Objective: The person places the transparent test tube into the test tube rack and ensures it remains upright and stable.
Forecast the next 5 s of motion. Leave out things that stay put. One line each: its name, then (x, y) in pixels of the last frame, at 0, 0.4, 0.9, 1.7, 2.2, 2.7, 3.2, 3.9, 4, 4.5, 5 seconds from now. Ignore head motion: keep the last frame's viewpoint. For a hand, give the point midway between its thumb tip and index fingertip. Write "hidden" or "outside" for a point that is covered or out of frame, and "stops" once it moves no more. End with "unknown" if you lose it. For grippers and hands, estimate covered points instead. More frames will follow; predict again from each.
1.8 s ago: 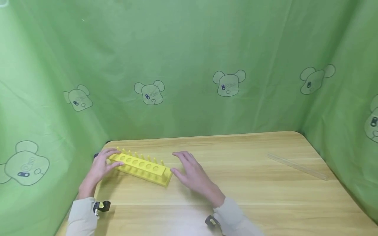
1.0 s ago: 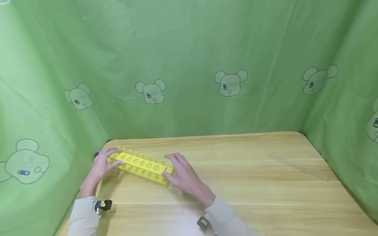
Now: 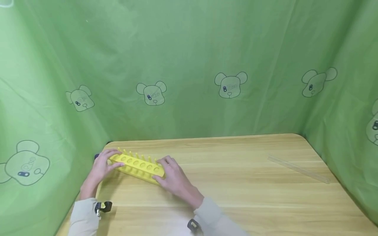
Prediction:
yellow test tube rack: (139, 167) (138, 167) (138, 167) (139, 167) (139, 167) (138, 167) (140, 167) (142, 166) (143, 166) (145, 166) (147, 165)
left hand: (133, 158) (133, 158) (133, 158) (134, 158) (133, 158) (133, 158) (135, 158) (137, 159) (137, 159) (139, 159) (140, 159)
right hand: (165, 168) (165, 168) (164, 168) (165, 168) (164, 169) (165, 168) (167, 168) (170, 167) (171, 167) (174, 166) (177, 166)

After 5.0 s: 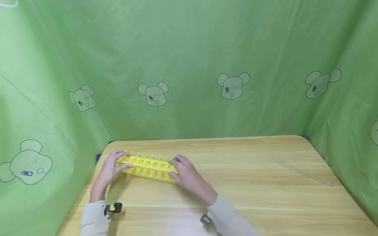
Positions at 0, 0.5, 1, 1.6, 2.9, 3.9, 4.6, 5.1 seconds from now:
yellow test tube rack: (148, 166) (150, 167) (154, 166) (156, 167) (159, 166) (165, 164) (169, 164) (172, 163)
left hand: (142, 160) (144, 160) (146, 161) (148, 162) (151, 162) (156, 161) (160, 160) (163, 160)
right hand: (178, 166) (181, 166) (184, 165) (187, 164) (192, 163) (198, 160) (202, 160) (205, 159)

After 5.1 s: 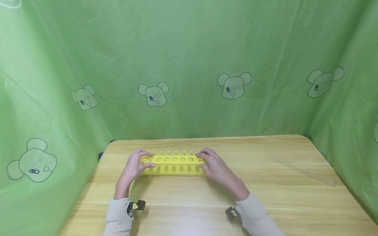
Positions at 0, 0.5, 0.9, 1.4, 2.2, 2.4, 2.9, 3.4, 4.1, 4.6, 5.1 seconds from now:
yellow test tube rack: (173, 163) (177, 162) (180, 162) (184, 162) (192, 160) (193, 160) (196, 160) (198, 160) (201, 159) stops
left hand: (164, 160) (167, 159) (170, 159) (174, 159) (181, 158) (182, 158) (184, 157) (187, 157) (189, 157) stops
right hand: (206, 159) (210, 158) (213, 158) (218, 158) (225, 156) (226, 156) (229, 155) (232, 155) (235, 155) (237, 155) (245, 150)

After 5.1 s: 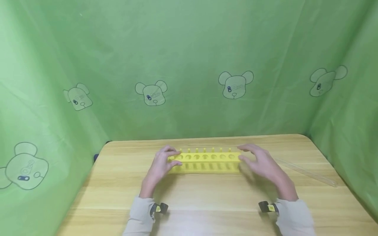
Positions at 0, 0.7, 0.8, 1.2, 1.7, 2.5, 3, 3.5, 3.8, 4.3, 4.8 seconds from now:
transparent test tube: (305, 172) (305, 172) (305, 172) (305, 172) (305, 172) (305, 173) (305, 174) (305, 174) (304, 173) (303, 168) (302, 163)
right hand: (247, 151) (269, 149) (271, 148) (278, 151) (282, 155) (293, 162) (294, 164) (294, 163) (294, 162) (294, 156) (297, 149)

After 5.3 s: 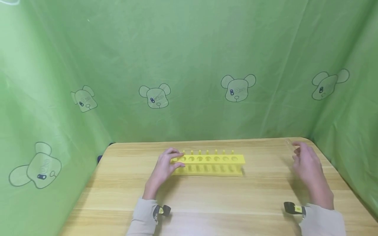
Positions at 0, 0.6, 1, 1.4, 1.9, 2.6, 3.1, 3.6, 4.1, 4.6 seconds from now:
transparent test tube: (302, 163) (296, 159) (292, 156) (289, 154) (285, 151) (282, 147) (282, 145) (282, 142) (281, 140) (279, 139)
right hand: (301, 148) (300, 144) (297, 143) (296, 141) (293, 138) (292, 134) (292, 132) (292, 130) (292, 128) (290, 127)

